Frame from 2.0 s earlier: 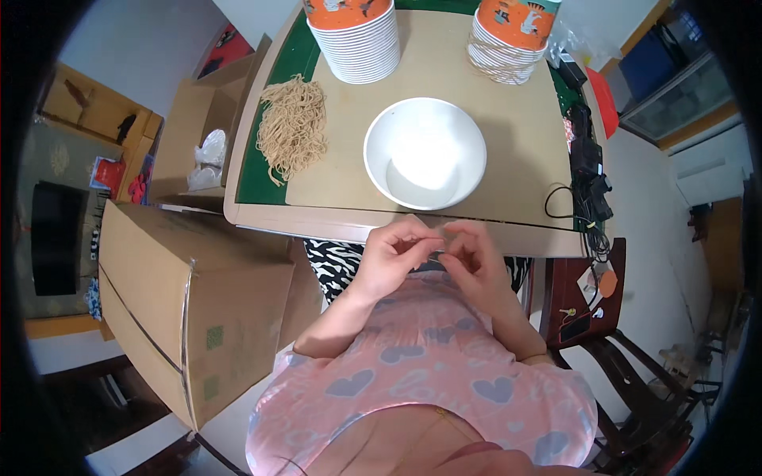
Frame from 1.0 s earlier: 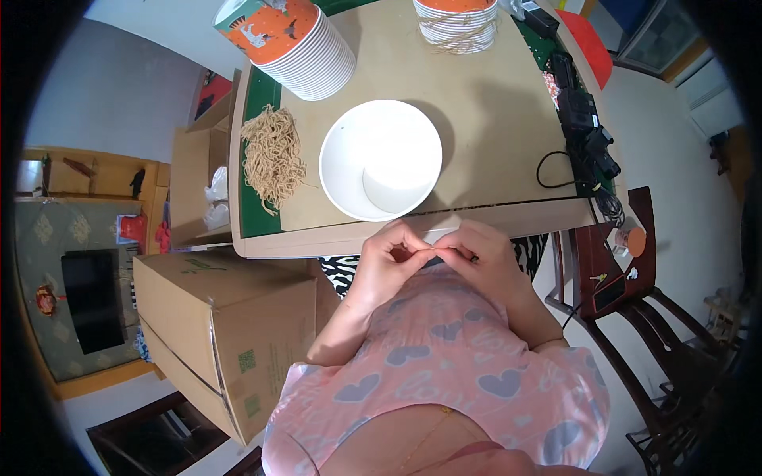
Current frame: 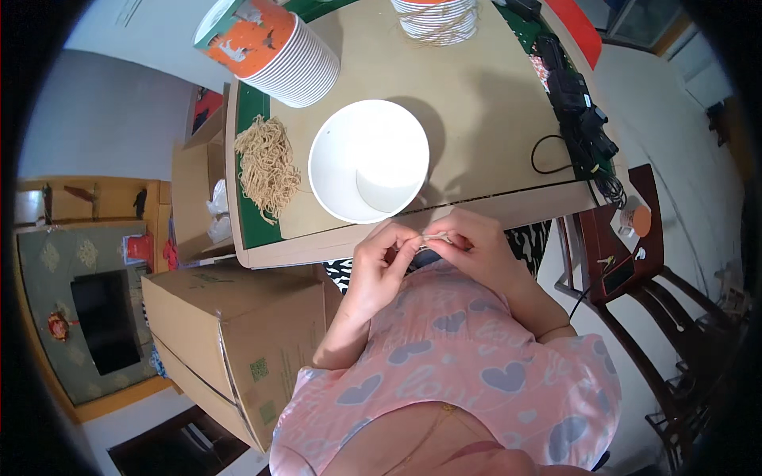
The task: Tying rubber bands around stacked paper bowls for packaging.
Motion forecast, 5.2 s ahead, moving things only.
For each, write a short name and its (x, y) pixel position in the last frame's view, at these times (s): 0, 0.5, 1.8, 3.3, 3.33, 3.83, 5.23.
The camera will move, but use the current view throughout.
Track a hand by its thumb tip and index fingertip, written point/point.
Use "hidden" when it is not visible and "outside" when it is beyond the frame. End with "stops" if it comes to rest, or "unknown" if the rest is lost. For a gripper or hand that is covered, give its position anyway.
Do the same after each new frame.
paper bowl with white inside: (369, 161) (369, 161) (367, 134) (369, 136) (368, 135) (367, 133) (357, 142)
piece of tan twine: (431, 237) (444, 235) (432, 220) (432, 213) (431, 213) (432, 208) (431, 201)
left hand: (417, 242)/(417, 243) (423, 244)/(422, 243) (403, 174)/(400, 164) (414, 166)/(402, 163) (414, 166)/(402, 163) (398, 159)/(404, 152) (395, 159)/(395, 159)
right hand: (434, 242)/(434, 234) (440, 240)/(442, 234) (418, 165)/(423, 163) (422, 158)/(426, 155) (424, 156)/(427, 154) (423, 167)/(424, 164) (417, 168)/(418, 163)

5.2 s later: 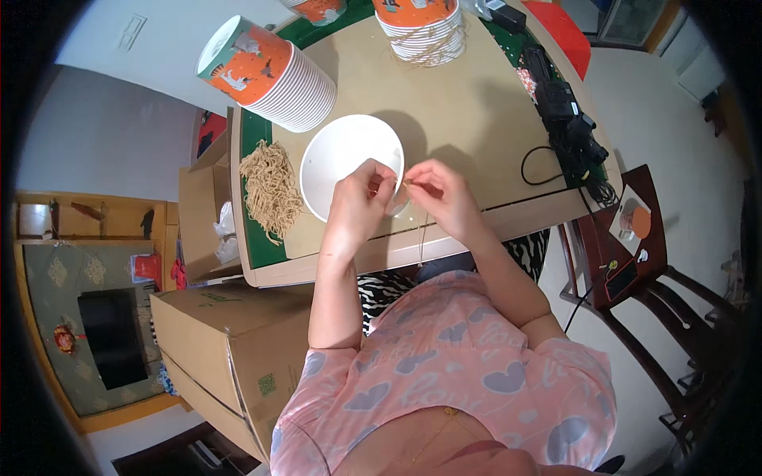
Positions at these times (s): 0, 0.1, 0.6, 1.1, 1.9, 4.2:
paper bowl with white inside: (352, 167) (348, 167) (349, 172) (353, 174) (345, 182) (358, 180)
piece of tan twine: (425, 219) (425, 219) (395, 200) (402, 196) (420, 164) (420, 193)
left hand: (389, 181)/(389, 181) (379, 178)/(379, 180) (385, 182)/(384, 178) (388, 180)/(396, 156) (420, 181)/(420, 181) (412, 207)/(410, 202)
right hand: (410, 189)/(411, 183) (415, 195)/(413, 183) (399, 191)/(390, 158) (406, 177)/(398, 148) (417, 171)/(393, 163) (426, 180)/(425, 179)

